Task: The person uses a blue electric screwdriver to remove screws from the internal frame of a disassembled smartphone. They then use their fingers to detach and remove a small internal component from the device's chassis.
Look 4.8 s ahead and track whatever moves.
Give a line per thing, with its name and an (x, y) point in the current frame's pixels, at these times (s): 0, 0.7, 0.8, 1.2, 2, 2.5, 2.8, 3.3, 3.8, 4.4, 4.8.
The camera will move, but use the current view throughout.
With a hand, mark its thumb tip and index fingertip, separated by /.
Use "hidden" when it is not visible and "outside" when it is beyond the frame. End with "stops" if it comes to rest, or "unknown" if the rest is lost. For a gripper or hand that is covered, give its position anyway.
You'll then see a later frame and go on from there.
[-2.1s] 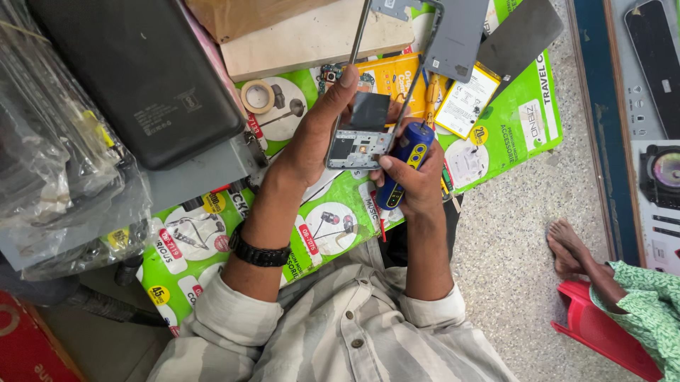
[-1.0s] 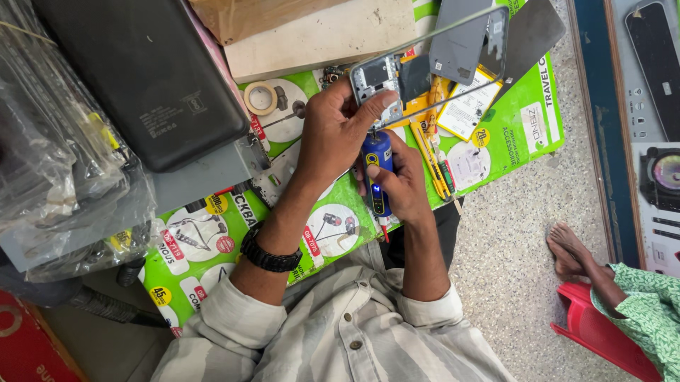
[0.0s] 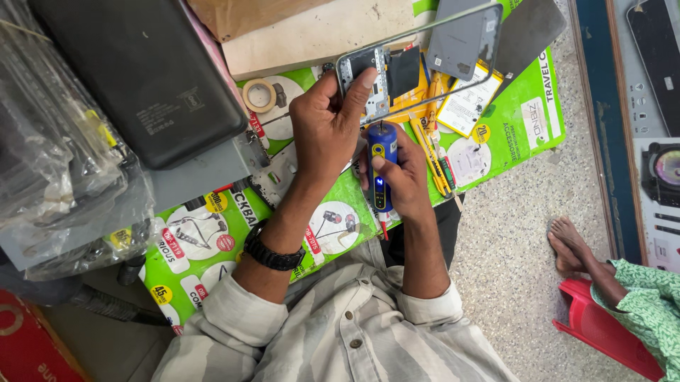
grey smartphone chassis frame: (419, 66) (420, 76) (418, 74) (431, 82) (421, 77) (413, 80) (413, 78) (416, 76) (411, 74) stops
right hand: (375, 161)/(366, 135) (365, 170)/(358, 154) (366, 169)/(359, 153) (378, 154)/(371, 137) (370, 175)/(360, 160) stops

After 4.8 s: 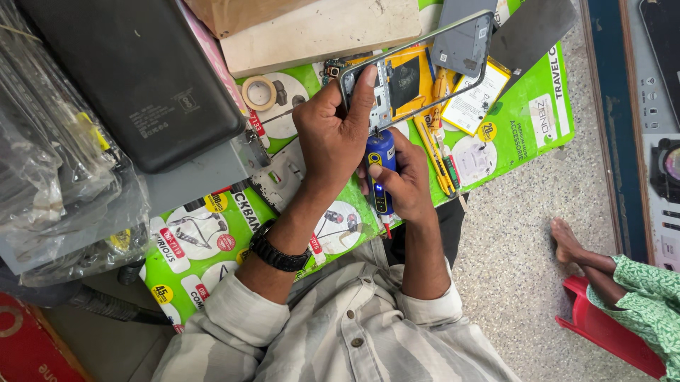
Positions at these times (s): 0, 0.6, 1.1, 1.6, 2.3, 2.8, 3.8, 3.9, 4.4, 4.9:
grey smartphone chassis frame: (415, 73) (417, 75) (424, 77) (421, 76) (417, 77) (418, 83) (410, 85) (411, 85) (409, 86) (421, 85)
left hand: (371, 77)/(373, 95) (371, 76)/(372, 97) (375, 79)/(374, 100) (371, 75)/(370, 103) (361, 73)/(360, 113) (357, 72)/(356, 117) (347, 67)/(351, 113) (348, 67)/(351, 113) (341, 70)/(349, 113) (351, 72)/(354, 116)

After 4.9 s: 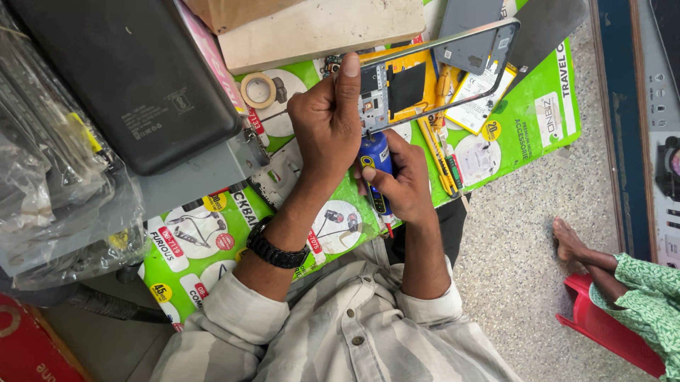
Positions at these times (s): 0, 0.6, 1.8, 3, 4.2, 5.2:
grey smartphone chassis frame: (425, 79) (413, 81) (439, 82) (412, 74) (403, 76) (396, 66)
left hand: (353, 65)/(355, 111) (342, 65)/(346, 113) (353, 66)/(360, 106) (347, 71)/(351, 112) (333, 67)/(349, 114) (337, 66)/(346, 115)
right hand: (367, 172)/(360, 152) (378, 167)/(370, 141) (364, 176)/(356, 148) (371, 172)/(364, 153) (362, 180)/(357, 163) (362, 181)/(354, 161)

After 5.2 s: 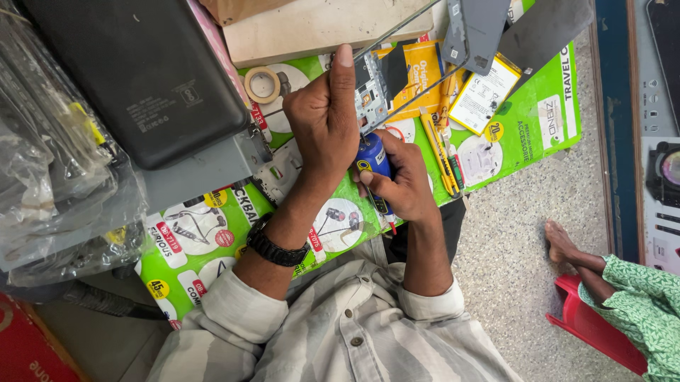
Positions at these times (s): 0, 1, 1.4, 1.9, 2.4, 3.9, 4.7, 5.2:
grey smartphone chassis frame: (404, 62) (438, 69) (425, 63) (421, 66) (425, 72) (420, 73) (414, 74) (415, 74)
blue electric screwdriver: (375, 174) (378, 173) (377, 173) (378, 173) (391, 168) (401, 164) stops
left hand: (345, 60)/(351, 110) (365, 63)/(356, 99) (363, 61)/(360, 98) (359, 59)/(354, 102) (361, 58)/(351, 106) (354, 57)/(352, 103) (347, 57)/(347, 108) (347, 59)/(345, 110)
right hand: (365, 177)/(357, 158) (373, 174)/(359, 154) (370, 174)/(360, 157) (372, 176)/(361, 157) (388, 165)/(376, 140) (403, 157)/(389, 133) stops

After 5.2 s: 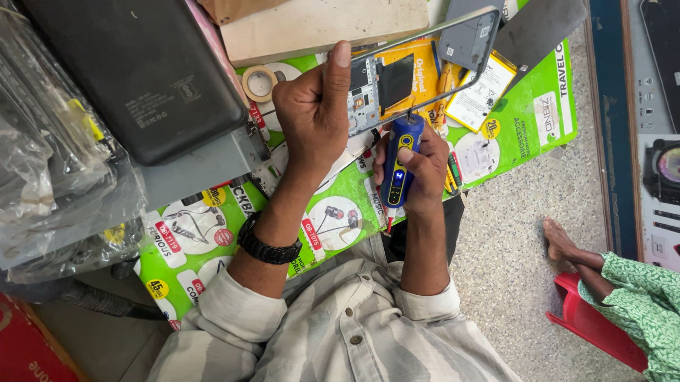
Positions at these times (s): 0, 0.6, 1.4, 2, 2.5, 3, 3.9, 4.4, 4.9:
grey smartphone chassis frame: (411, 72) (407, 60) (429, 91) (435, 80) (427, 79) (394, 45) (418, 70) (425, 73) (425, 77)
blue electric screwdriver: (402, 161) (413, 162) (457, 154) (463, 150) (462, 148) (429, 150) (409, 158) stops
left hand: (343, 58)/(342, 109) (321, 47)/(320, 104) (352, 62)/(382, 58) (432, 132)/(432, 108) (424, 123)/(426, 112) (389, 93)/(394, 79) (411, 111)/(406, 99) (415, 114)/(418, 104) (409, 114)/(408, 101)
right hand: (405, 155)/(390, 128) (421, 158)/(405, 129) (470, 128)/(483, 116) (480, 125)/(490, 115) (479, 122)/(486, 111) (443, 137)/(431, 108) (403, 148)/(397, 124) (403, 150)/(395, 116) (401, 151)/(392, 116)

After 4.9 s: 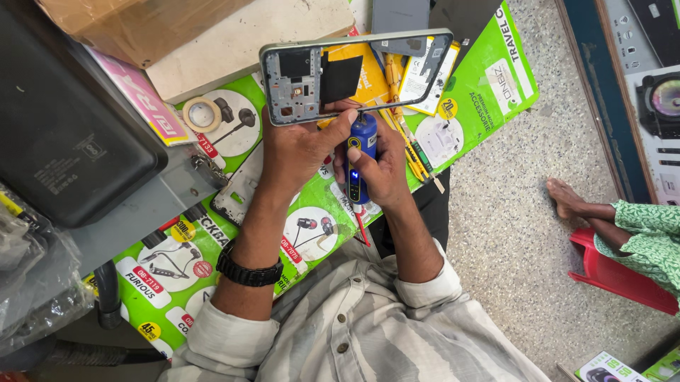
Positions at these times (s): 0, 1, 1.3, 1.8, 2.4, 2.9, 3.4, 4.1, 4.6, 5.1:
grey smartphone chassis frame: (356, 76) (358, 82) (351, 80) (344, 70) (360, 84) (366, 159) (364, 173) (357, 82) (304, 56) (346, 69)
blue electric screwdriver: (361, 158) (361, 163) (363, 164) (370, 163) (413, 147) (417, 161) (419, 163) (415, 153) (385, 155) (361, 167)
left hand: (350, 115)/(347, 102) (351, 118)/(353, 110) (353, 121)/(359, 114) (347, 117)/(342, 93) (351, 131)/(349, 103) (337, 157)/(343, 144) (342, 159)/(348, 147) (352, 136)/(349, 120) (324, 106)/(320, 95) (345, 113)/(344, 105)
right hand: (351, 152)/(339, 119) (354, 160)/(340, 113) (355, 160)/(341, 132) (366, 161)/(357, 133) (412, 122)/(440, 97) (403, 142)/(443, 137) (407, 146)/(448, 141) (408, 136)/(443, 123) (386, 144)/(386, 111) (354, 169)/(339, 145)

